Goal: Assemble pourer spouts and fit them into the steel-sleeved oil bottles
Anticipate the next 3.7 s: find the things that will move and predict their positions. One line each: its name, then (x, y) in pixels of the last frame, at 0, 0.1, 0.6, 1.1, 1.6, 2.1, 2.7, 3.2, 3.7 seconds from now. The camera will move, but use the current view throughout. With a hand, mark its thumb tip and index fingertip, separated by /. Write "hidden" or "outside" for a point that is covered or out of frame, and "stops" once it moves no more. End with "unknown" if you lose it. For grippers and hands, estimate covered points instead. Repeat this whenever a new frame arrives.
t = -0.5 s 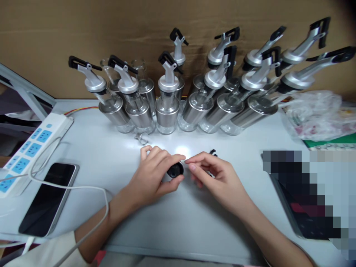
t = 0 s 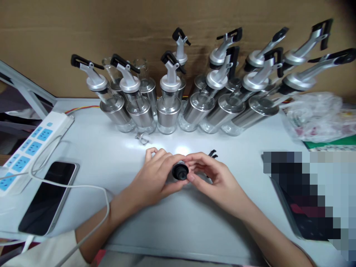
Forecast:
silver pourer spout with black ribbed stopper: (180, 171) (181, 171) (181, 170) (179, 171) (179, 173) (181, 178) (183, 165) (178, 167) (176, 164)
left hand: (185, 178)/(184, 161) (183, 178)/(185, 161) (178, 175)/(168, 177) (178, 179)/(172, 181) (175, 183)/(167, 183) (175, 186)/(167, 189) (181, 178)/(178, 165) (176, 177)/(179, 168) (171, 172)/(177, 164)
right hand: (186, 174)/(182, 164) (185, 174)/(181, 165) (187, 175)/(180, 163) (187, 178)/(179, 165) (186, 184)/(177, 171) (190, 188)/(188, 183) (188, 178)/(189, 167) (197, 160)/(198, 164) (188, 164)/(207, 182)

